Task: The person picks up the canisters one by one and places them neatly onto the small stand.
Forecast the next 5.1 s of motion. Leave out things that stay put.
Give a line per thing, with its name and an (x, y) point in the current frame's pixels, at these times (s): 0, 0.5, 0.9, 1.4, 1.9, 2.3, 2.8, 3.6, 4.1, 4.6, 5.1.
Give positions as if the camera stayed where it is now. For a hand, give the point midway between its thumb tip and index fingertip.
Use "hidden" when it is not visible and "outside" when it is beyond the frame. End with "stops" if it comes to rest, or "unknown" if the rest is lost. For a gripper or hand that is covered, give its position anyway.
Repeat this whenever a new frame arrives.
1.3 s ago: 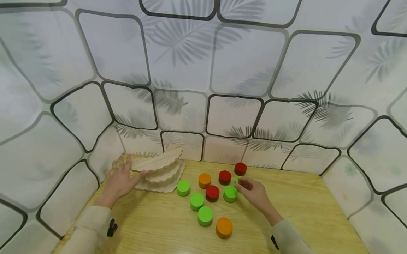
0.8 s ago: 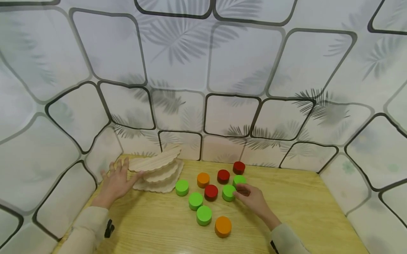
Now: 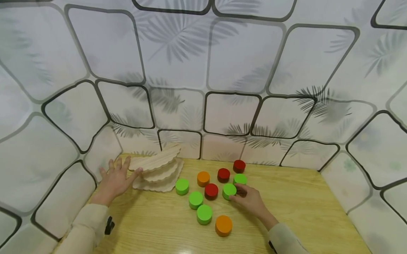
green round canister: (230, 191) (229, 191) (231, 190) (219, 179) (199, 168) (183, 162) (168, 158) (156, 158) (148, 158) (140, 158) (138, 157)
right hand: (231, 190) (230, 191) (231, 189) (218, 179) (199, 168) (183, 165) (166, 160) (155, 160) (147, 160) (140, 159) (138, 159)

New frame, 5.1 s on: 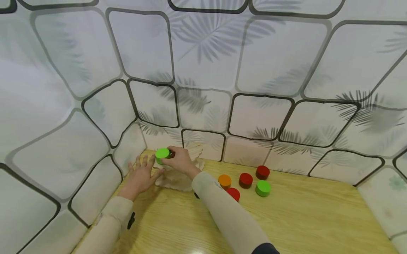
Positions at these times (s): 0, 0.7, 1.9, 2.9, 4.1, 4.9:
right hand: (162, 157) (163, 155) (202, 161) (250, 175) (266, 183) (264, 187)

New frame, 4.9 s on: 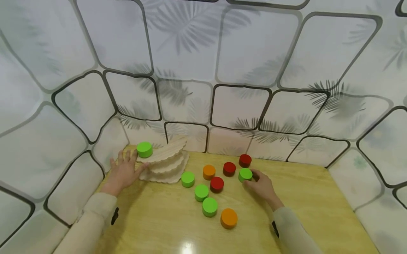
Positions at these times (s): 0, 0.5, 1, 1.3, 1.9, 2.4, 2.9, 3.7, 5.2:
green round canister: (245, 175) (245, 175) (245, 176) (245, 174) (237, 159) (221, 153) (201, 148) (177, 146) (162, 148)
right hand: (246, 175) (245, 175) (246, 176) (246, 174) (236, 159) (220, 153) (200, 148) (177, 147) (163, 148)

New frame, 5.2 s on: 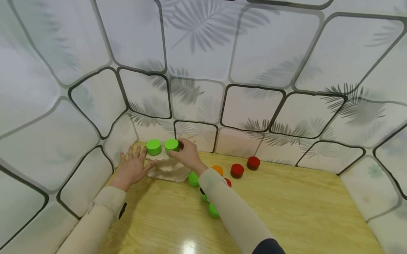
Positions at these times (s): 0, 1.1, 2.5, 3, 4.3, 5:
right hand: (172, 147) (168, 147) (208, 155) (226, 170) (230, 185) (225, 185)

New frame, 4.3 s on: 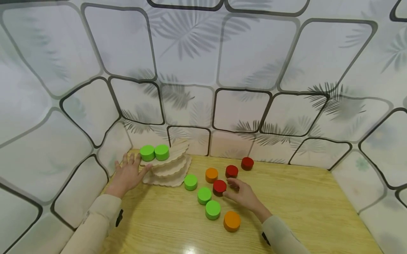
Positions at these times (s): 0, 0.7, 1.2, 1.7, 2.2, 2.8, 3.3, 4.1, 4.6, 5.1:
red round canister: (219, 188) (219, 187) (219, 187) (221, 187) (222, 182) (214, 174) (203, 166) (189, 155) (183, 152) (179, 151)
right hand: (225, 186) (220, 186) (220, 187) (221, 186) (222, 181) (213, 173) (203, 165) (190, 156) (183, 152) (177, 152)

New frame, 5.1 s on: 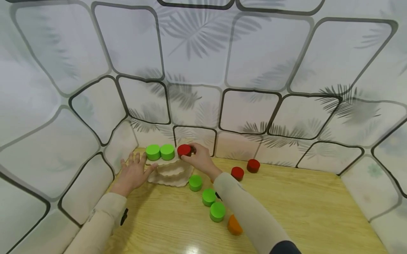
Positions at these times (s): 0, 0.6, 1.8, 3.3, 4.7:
right hand: (183, 152) (181, 150) (180, 149) (204, 157) (233, 211)

